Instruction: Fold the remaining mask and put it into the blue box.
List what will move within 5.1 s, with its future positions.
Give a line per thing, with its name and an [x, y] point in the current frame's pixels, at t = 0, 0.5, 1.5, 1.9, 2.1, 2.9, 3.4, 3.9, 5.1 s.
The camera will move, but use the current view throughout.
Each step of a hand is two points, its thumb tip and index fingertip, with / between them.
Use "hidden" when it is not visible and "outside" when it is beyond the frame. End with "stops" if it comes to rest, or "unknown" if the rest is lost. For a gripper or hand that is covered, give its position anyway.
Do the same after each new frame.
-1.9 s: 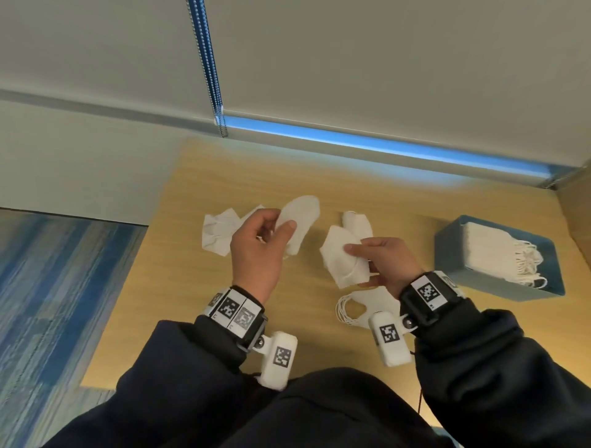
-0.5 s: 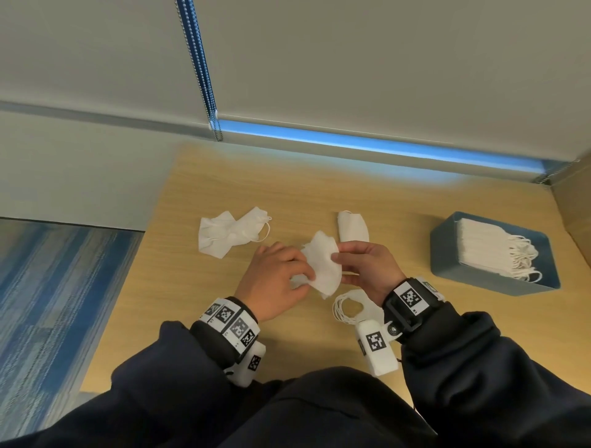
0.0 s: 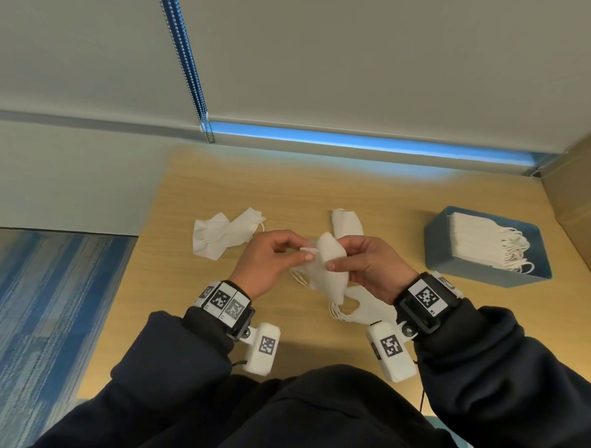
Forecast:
white folded mask: [329, 267] [326, 275] [343, 284] [347, 289] [345, 288] [380, 294] [381, 302] [378, 303] [371, 305]
left hand: [309, 256]/[308, 247] [314, 262]/[317, 235] [333, 264]/[326, 260] [340, 265]/[333, 264] [338, 264]/[329, 263] [342, 294]/[337, 285] [348, 305]/[342, 296] [343, 306]/[337, 296] [270, 227]/[274, 226]
right hand: [328, 268]/[325, 252] [328, 251]/[322, 260] [354, 274]/[355, 273] [358, 282]/[359, 279] [357, 282]/[356, 279] [400, 290]/[399, 287] [397, 295]/[399, 293] [394, 297]/[398, 295] [371, 225]/[371, 221]

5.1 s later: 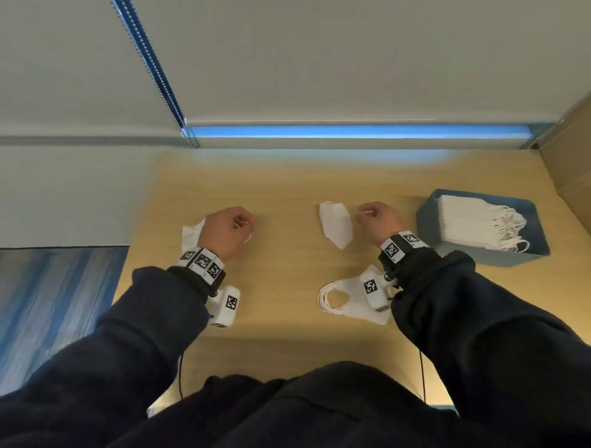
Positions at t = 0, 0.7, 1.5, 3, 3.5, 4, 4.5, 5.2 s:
white folded mask: [336, 224] [330, 219] [319, 220] [296, 252] [299, 253] [297, 252] [297, 255] [365, 287]
white folded mask: hidden [261, 234] [258, 257] hidden hidden hidden hidden hidden
left hand: [252, 227]/[256, 225] [252, 246]/[255, 233] [250, 256]/[257, 249] [279, 243]/[274, 238] [282, 240]/[280, 232] [282, 241]/[278, 234] [283, 238]/[278, 235] [328, 289]/[324, 282]
right hand: [355, 215]/[355, 211] [344, 211]/[333, 205] [322, 212]/[322, 215] [310, 244]/[315, 242] [313, 243]/[314, 243] [314, 244]/[312, 243] [317, 244]/[314, 246] [389, 284]/[387, 281]

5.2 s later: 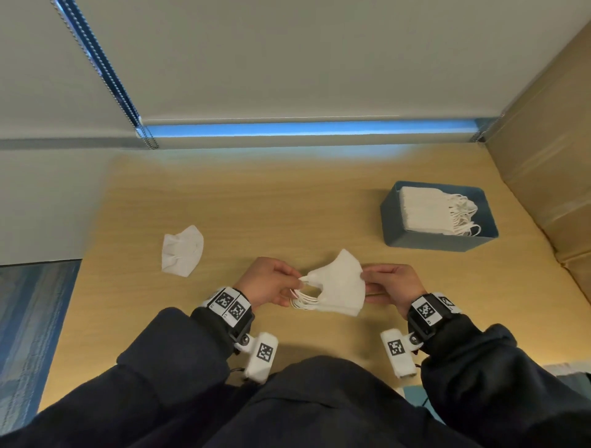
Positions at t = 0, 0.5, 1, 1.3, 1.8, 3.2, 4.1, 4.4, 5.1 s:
white folded mask: [338, 282] [340, 287] [340, 288] [340, 288] [342, 292] [327, 297] hidden hidden hidden
white creased mask: [182, 251] [182, 251] [182, 251] [182, 251] [182, 251] [282, 252] [337, 284] [335, 287] [333, 287]
left hand: [302, 287]/[299, 280] [303, 288]/[297, 283] [304, 290]/[297, 284] [304, 289]/[296, 283] [327, 302]/[331, 289] [224, 260]/[223, 260] [307, 291]/[300, 286] [307, 292]/[300, 290] [307, 283]/[296, 282]
right hand: [361, 277]/[360, 274] [361, 281]/[362, 280] [360, 283]/[362, 281] [359, 286]/[362, 283] [345, 290]/[344, 276] [292, 251]/[290, 256] [361, 281]/[362, 278] [358, 282]/[361, 281] [355, 280]/[364, 279]

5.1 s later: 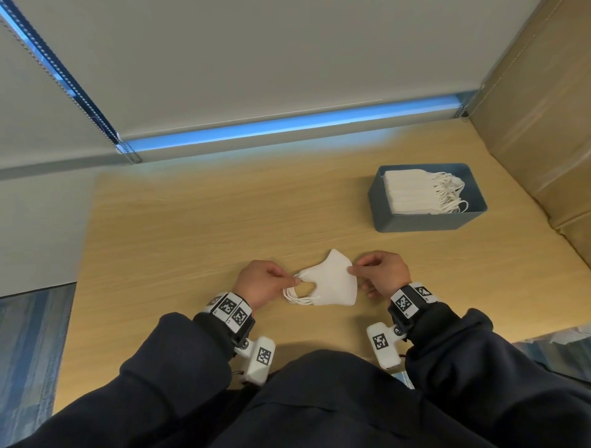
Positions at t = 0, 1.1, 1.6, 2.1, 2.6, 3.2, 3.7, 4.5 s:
stack of white masks: [331, 284] [323, 265] [326, 261] [465, 186] [475, 184] [466, 196] [456, 201] [354, 200]
blue box of masks: [427, 199] [427, 199] [427, 199] [427, 199] [427, 199] [427, 199] [429, 199] [318, 207]
left hand: [299, 278]/[289, 279] [306, 269]/[307, 259] [298, 263]/[302, 256] [453, 179]/[447, 186] [492, 187]/[492, 185] [470, 187]/[473, 197] [412, 175]/[418, 170] [287, 226]/[286, 211]
right hand: [348, 269]/[358, 267] [328, 271]/[325, 256] [334, 260]/[333, 252] [485, 179]/[484, 168] [488, 187]/[488, 177] [482, 186]/[492, 177] [477, 195]/[478, 185] [374, 204]/[358, 187]

